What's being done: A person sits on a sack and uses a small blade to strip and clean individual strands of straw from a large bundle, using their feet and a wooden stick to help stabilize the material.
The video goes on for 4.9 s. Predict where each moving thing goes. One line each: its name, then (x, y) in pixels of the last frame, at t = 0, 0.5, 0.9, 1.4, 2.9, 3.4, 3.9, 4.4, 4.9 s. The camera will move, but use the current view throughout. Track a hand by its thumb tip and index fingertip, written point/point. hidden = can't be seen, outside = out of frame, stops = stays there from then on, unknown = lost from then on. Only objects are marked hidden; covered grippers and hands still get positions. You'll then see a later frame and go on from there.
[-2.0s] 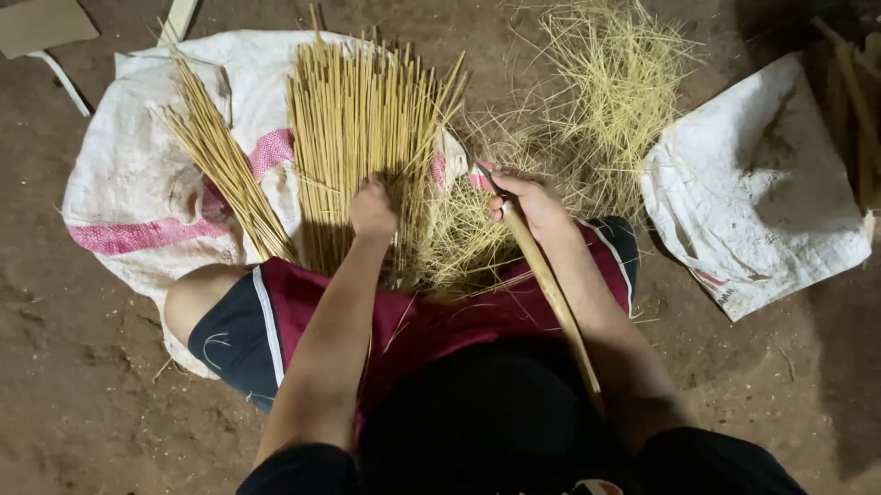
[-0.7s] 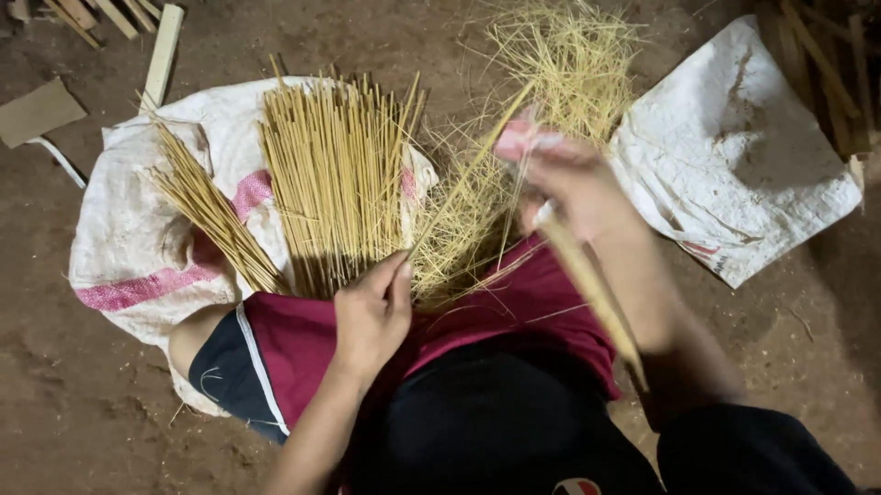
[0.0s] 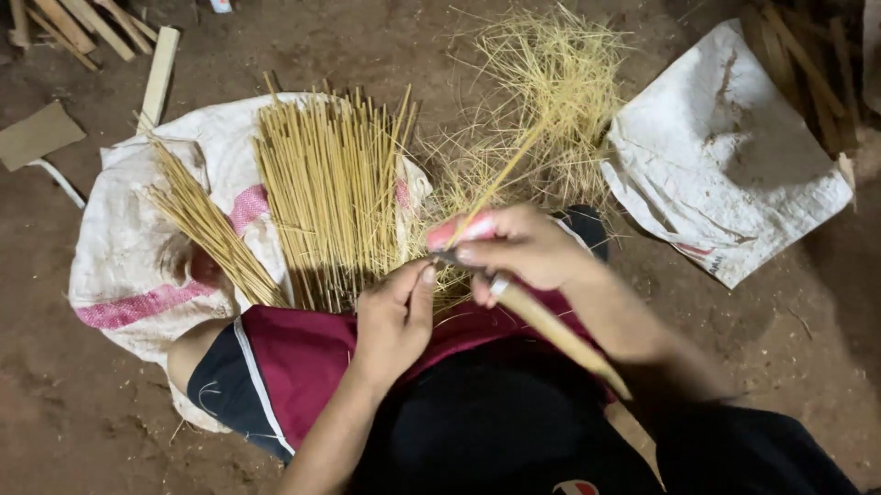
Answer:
long wooden-handled knife: (540, 316) (619, 246) (615, 258) (555, 321) (591, 284) (568, 296) (595, 275) (642, 253) (634, 276)
thin bamboo stick: (487, 194) (478, 196) (491, 213) (505, 199) (501, 206) (508, 194) (493, 207) (498, 211) (504, 217)
left hand: (426, 275)/(445, 264) (412, 292)/(428, 284) (412, 309)/(429, 306) (430, 288)/(455, 293) (434, 277)/(438, 275) (434, 270)/(435, 265) (429, 279)/(431, 270) (420, 289)/(422, 290) (427, 297)/(431, 294)
right hand: (458, 250)/(435, 238) (572, 124)/(550, 106) (572, 157)/(543, 136) (482, 265)/(456, 257) (538, 203)/(514, 188) (509, 219)/(484, 210) (552, 180)/(527, 153) (610, 130)/(594, 100) (586, 155)/(563, 130)

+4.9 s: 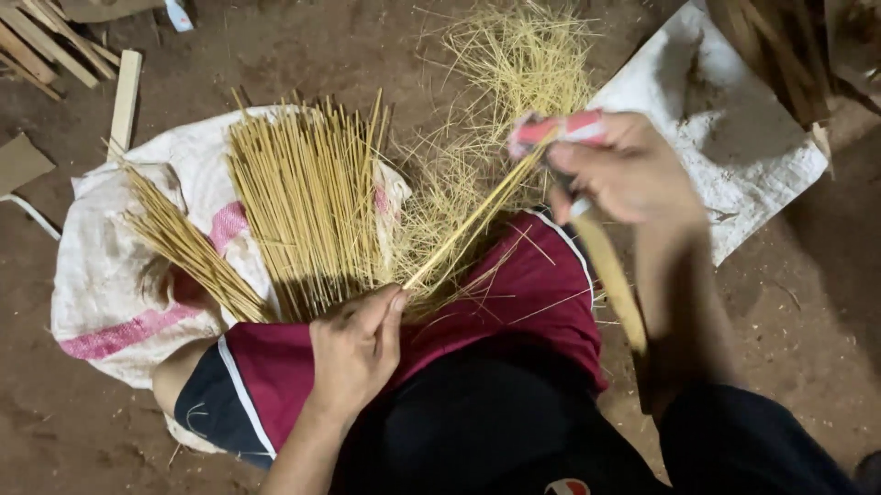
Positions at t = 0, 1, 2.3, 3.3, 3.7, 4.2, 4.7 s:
long wooden-handled knife: (604, 261) (533, 310) (608, 259) (549, 303) (587, 269) (491, 261) (375, 276)
thin bamboo stick: (475, 213) (277, 260) (472, 210) (495, 195) (469, 212) (299, 203) (182, 240)
left hand: (404, 299)/(408, 296) (376, 220)/(373, 205) (395, 300)/(393, 284) (412, 285)/(417, 279) (395, 295)/(396, 288) (315, 281)/(316, 274) (245, 285)/(244, 287)
right hand: (547, 145)/(522, 121) (470, 217)/(453, 210) (561, 142)/(535, 139) (478, 229)/(448, 219) (535, 174)/(510, 155) (415, 179)/(400, 164) (249, 244)/(252, 239)

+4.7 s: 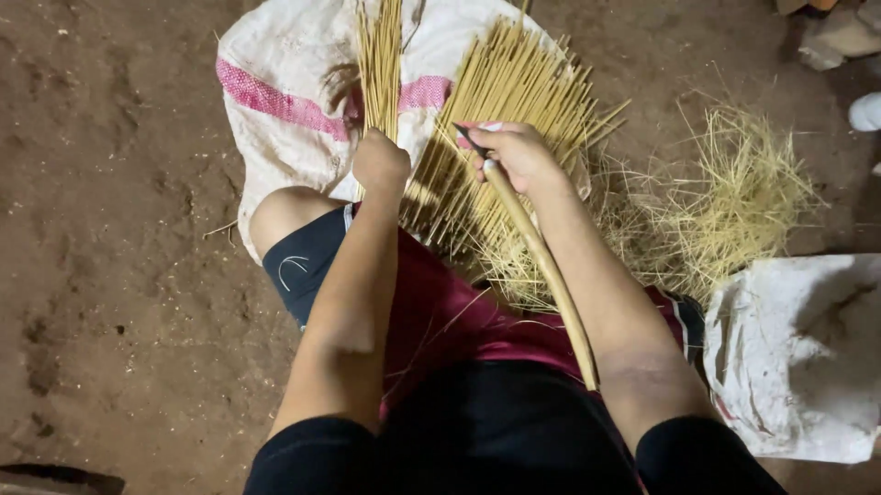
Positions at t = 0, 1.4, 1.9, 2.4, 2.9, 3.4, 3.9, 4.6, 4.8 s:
long wooden-handled knife: (538, 250) (588, 302) (590, 313) (589, 309) (594, 306) (642, 337) (753, 419) (811, 449) outside
thin bamboo stick: hidden hidden hidden hidden (532, 128) (583, 121) (811, 287) (792, 313) (751, 301)
left hand: (388, 149)/(383, 148) (478, 184)/(470, 175) (482, 183)/(476, 173) (481, 187)/(477, 178) (482, 178)/(483, 172) (522, 173)/(524, 170) (688, 307)/(690, 299) (659, 328)/(668, 334) (612, 313)/(621, 319)
right hand: (472, 133)/(467, 129) (573, 179)/(565, 175) (579, 193)/(571, 188) (573, 190)/(570, 189) (582, 191)/(576, 187) (660, 211)/(648, 195) (756, 314)/(749, 279) (814, 344)/(809, 315) outside

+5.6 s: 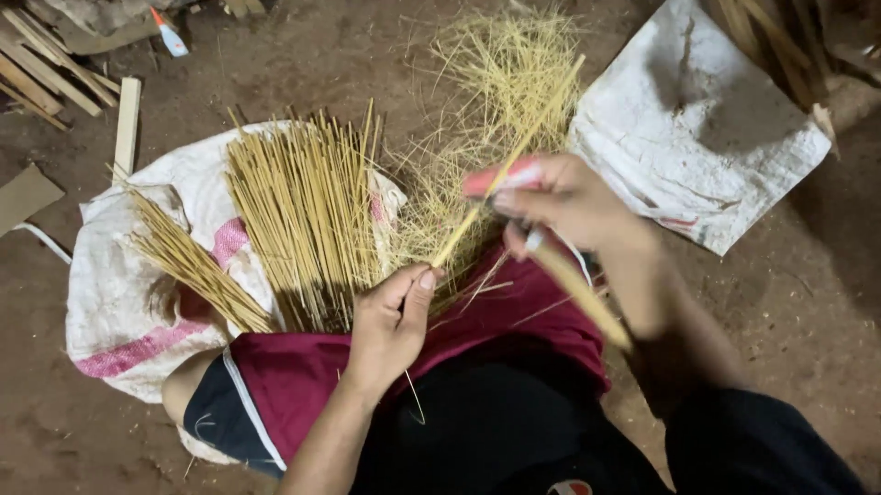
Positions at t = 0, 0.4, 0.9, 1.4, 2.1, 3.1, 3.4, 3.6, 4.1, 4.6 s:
long wooden-handled knife: (569, 278) (570, 278) (619, 238) (617, 240) (590, 250) (554, 291) (596, 258) (554, 301) (551, 308) (552, 312)
thin bamboo stick: (501, 173) (498, 175) (486, 202) (471, 205) (239, 179) (493, 189) (477, 191) (503, 188) stops
left hand: (428, 279)/(446, 278) (426, 278)/(447, 285) (401, 307)/(414, 308) (391, 304)/(397, 292) (326, 263)/(321, 253) (425, 269)/(431, 265) (407, 284)/(418, 283) (426, 281)/(438, 281) (431, 283)/(436, 277) (428, 283)/(443, 280)
right hand: (503, 203)/(473, 191) (505, 194)/(478, 186) (572, 107)/(549, 112) (567, 107)/(543, 105) (542, 141)/(522, 125) (488, 224)/(459, 210) (555, 146)/(529, 126) (492, 234)/(463, 223) (477, 243)/(448, 234) (475, 245)/(444, 236)

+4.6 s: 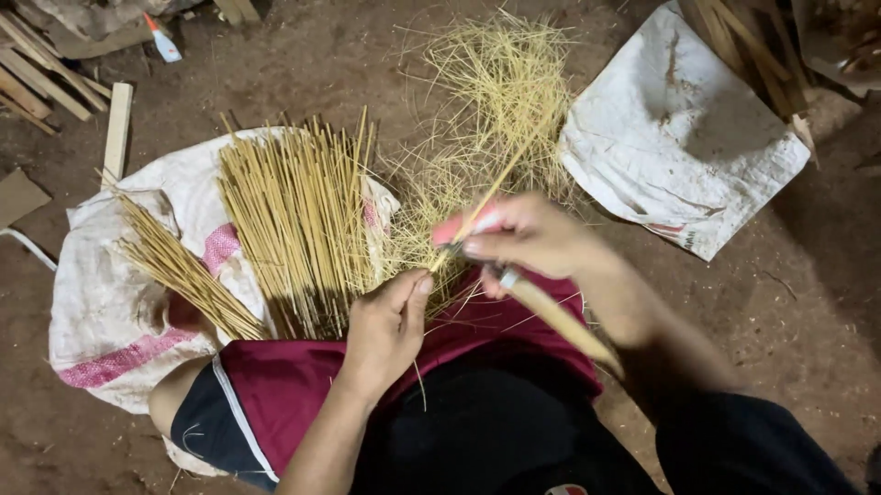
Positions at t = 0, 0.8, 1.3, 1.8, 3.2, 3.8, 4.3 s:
long wooden-handled knife: (545, 309) (587, 272) (551, 302) (585, 272) (557, 295) (581, 270) (552, 296)
thin bamboo stick: (490, 191) (480, 209) (495, 191) (194, 161) (500, 182) (484, 183) (492, 178)
left hand: (422, 283)/(436, 281) (410, 300)/(419, 297) (418, 283)/(421, 276) (326, 253)/(322, 235) (415, 275)/(418, 270) (409, 285)/(419, 282) (414, 283)/(436, 286)
right hand: (469, 244)/(438, 235) (532, 180)/(507, 165) (481, 232)/(455, 221) (535, 156)/(510, 148) (486, 216)/(460, 206) (529, 172)/(503, 150) (483, 218)/(454, 202)

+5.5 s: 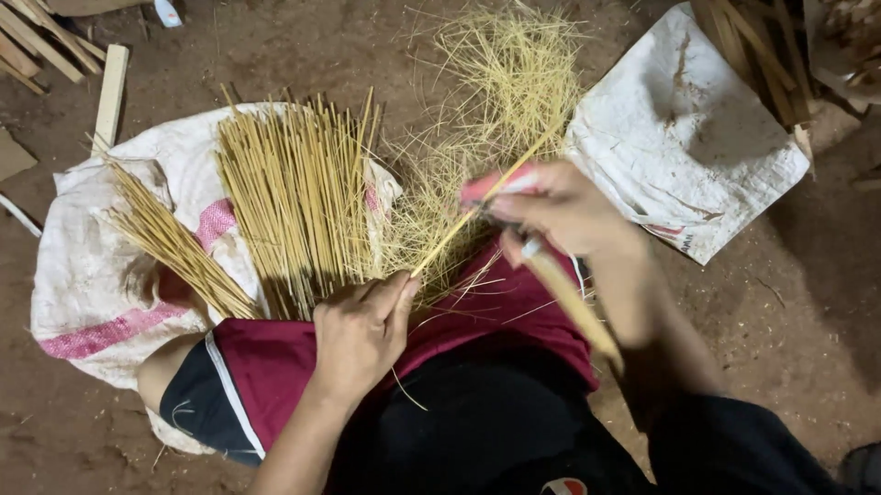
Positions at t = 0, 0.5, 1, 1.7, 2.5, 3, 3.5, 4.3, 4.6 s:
long wooden-handled knife: (562, 289) (631, 234) (605, 247) (574, 270) (593, 265) (631, 226) (541, 305) (616, 243) (581, 273)
thin bamboo stick: (489, 194) (467, 204) (475, 205) (459, 209) (482, 179) (466, 187) (497, 177) (552, 132) (507, 173)
left hand: (413, 287)/(413, 281) (395, 288)/(395, 284) (392, 288)/(393, 282) (449, 278)/(443, 265) (402, 271)/(405, 265) (393, 277)/(397, 277) (417, 268)/(422, 266) (371, 311)/(360, 304) (443, 245)/(445, 226)
right hand: (500, 209)/(475, 201) (617, 92)/(601, 73) (577, 128)/(561, 110) (527, 162)/(508, 153) (543, 152)/(529, 134) (615, 82)/(604, 76) (463, 236)/(436, 226) (584, 115)/(573, 105) (526, 162)/(500, 152)

